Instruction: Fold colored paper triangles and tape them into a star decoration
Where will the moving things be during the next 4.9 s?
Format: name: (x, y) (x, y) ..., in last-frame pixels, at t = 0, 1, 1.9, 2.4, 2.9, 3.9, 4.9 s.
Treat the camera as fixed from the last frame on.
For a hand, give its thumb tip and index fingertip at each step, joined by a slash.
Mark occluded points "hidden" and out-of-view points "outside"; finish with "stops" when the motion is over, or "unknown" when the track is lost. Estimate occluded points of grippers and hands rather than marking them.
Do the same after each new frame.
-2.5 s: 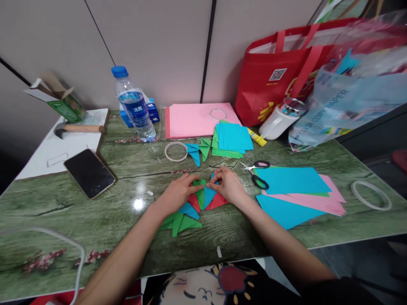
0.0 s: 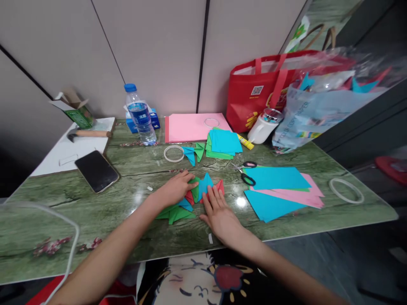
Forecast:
multicolored folded paper star section: (189, 199) (189, 201) (201, 204) (204, 205) (205, 203) (194, 200) (192, 197)
red folded paper piece: (219, 188) (213, 194) (215, 180) (215, 179) (215, 174) (215, 184) (215, 182)
left hand: (189, 188)/(198, 185) (189, 188)/(199, 186) (194, 193)/(195, 192) (201, 196)/(200, 189) (204, 196)/(201, 186) (193, 182)/(200, 175) (190, 177)/(194, 171)
right hand: (199, 215)/(202, 196) (215, 203)/(215, 192) (220, 216)/(215, 208) (216, 219)/(211, 212) (215, 195)/(209, 184) (212, 186)/(206, 179) (219, 173)/(218, 166)

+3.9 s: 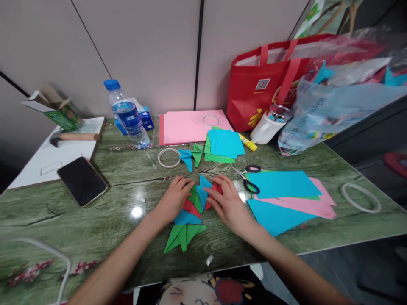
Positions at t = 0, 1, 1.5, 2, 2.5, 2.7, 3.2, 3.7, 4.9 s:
red folded paper piece: (215, 191) (215, 189) (215, 187) (215, 187) (215, 187) (215, 186) (211, 187) (208, 185) (209, 184)
thin white tape roll: (169, 158) (169, 158) (166, 161) (159, 165) (159, 169) stops
left hand: (190, 193)/(198, 184) (187, 187)/(191, 180) (159, 169)/(162, 171) (163, 172)/(170, 164) (188, 189)/(193, 182) (187, 188)/(190, 188) (187, 190)/(189, 194) (184, 189)/(188, 190) (183, 187)/(186, 193)
right hand: (211, 198)/(205, 189) (219, 183)/(218, 174) (255, 184)/(248, 176) (257, 183)/(253, 176) (211, 184)/(220, 167) (209, 186)/(216, 168) (202, 191)/(205, 181) (199, 188)/(199, 188) (200, 189)/(200, 185)

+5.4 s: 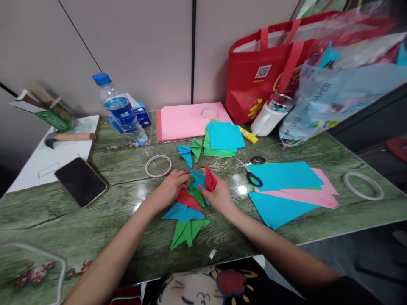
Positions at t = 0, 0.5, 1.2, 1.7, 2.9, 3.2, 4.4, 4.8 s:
left hand: (184, 185)/(186, 190) (185, 183)/(186, 188) (184, 181)/(185, 184) (186, 186)/(188, 186) (188, 178)/(190, 183) (191, 180)/(193, 182) stops
right hand: (200, 184)/(201, 179) (200, 184)/(201, 179) (200, 185)/(202, 179) (200, 183)/(203, 182) (205, 185)/(214, 189) (203, 186)/(212, 190) (203, 186)/(210, 186) (202, 187)/(210, 187)

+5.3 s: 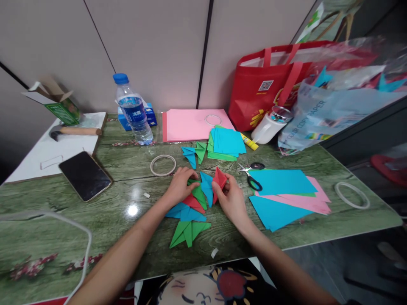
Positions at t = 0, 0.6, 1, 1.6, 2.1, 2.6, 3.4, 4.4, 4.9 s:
red folded paper piece: (219, 181) (219, 185) (217, 190) (219, 189) (219, 189) (219, 189) (219, 190) (220, 186) (207, 181)
left hand: (198, 184)/(198, 180) (198, 182)/(200, 182) (194, 192)/(200, 188) (192, 195)/(200, 190) (193, 197)/(203, 189) (191, 198)/(203, 190) (201, 200)/(200, 195) (207, 195)/(206, 191) (194, 179)/(202, 172)
right hand: (214, 183)/(218, 175) (225, 197)/(216, 187) (216, 206)/(207, 195) (214, 205)/(205, 193) (213, 206)/(205, 192) (213, 208)/(205, 193) (217, 212)/(213, 192) (218, 187)/(221, 178) (212, 190)/(208, 180)

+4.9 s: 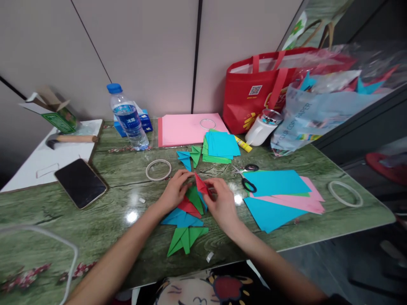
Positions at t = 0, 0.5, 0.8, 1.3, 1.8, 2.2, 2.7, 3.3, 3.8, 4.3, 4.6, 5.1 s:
red folded paper piece: (202, 185) (198, 196) (199, 197) (197, 197) (198, 196) (198, 193) (200, 194) (199, 187) (203, 184) (209, 181) (214, 186) (218, 190)
left hand: (188, 183)/(197, 175) (188, 181)/(196, 180) (200, 184)/(205, 188) (197, 185)/(201, 189) (198, 184)/(199, 188) (199, 185)/(199, 184) (202, 186)/(200, 187) (199, 184)/(200, 187) (198, 191)/(201, 187) (198, 187)/(198, 188) (198, 186)/(200, 186) (207, 181)/(207, 178)
right hand: (207, 193)/(203, 184) (208, 201)/(199, 196) (210, 202)/(202, 200) (208, 203)/(200, 199) (206, 205)/(199, 195) (206, 198)/(201, 187) (203, 202)/(202, 193) (199, 201)/(201, 193) (206, 189)/(205, 186) (212, 185)/(210, 180) (213, 182)/(214, 179) (217, 184)/(223, 183)

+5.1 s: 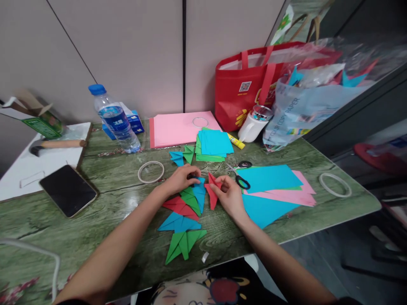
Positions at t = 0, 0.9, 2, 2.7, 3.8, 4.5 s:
red folded paper piece: (212, 190) (210, 192) (208, 192) (207, 194) (207, 201) (207, 199)
left hand: (200, 182)/(201, 178) (203, 184)/(204, 186) (203, 189)/(202, 187) (203, 190)/(200, 188) (203, 216)/(207, 195) (202, 212)/(207, 188)
right hand: (211, 184)/(217, 183) (208, 190)/(213, 181) (206, 190)/(211, 187) (207, 191)/(211, 183) (211, 203)/(209, 195) (213, 205)/(209, 199)

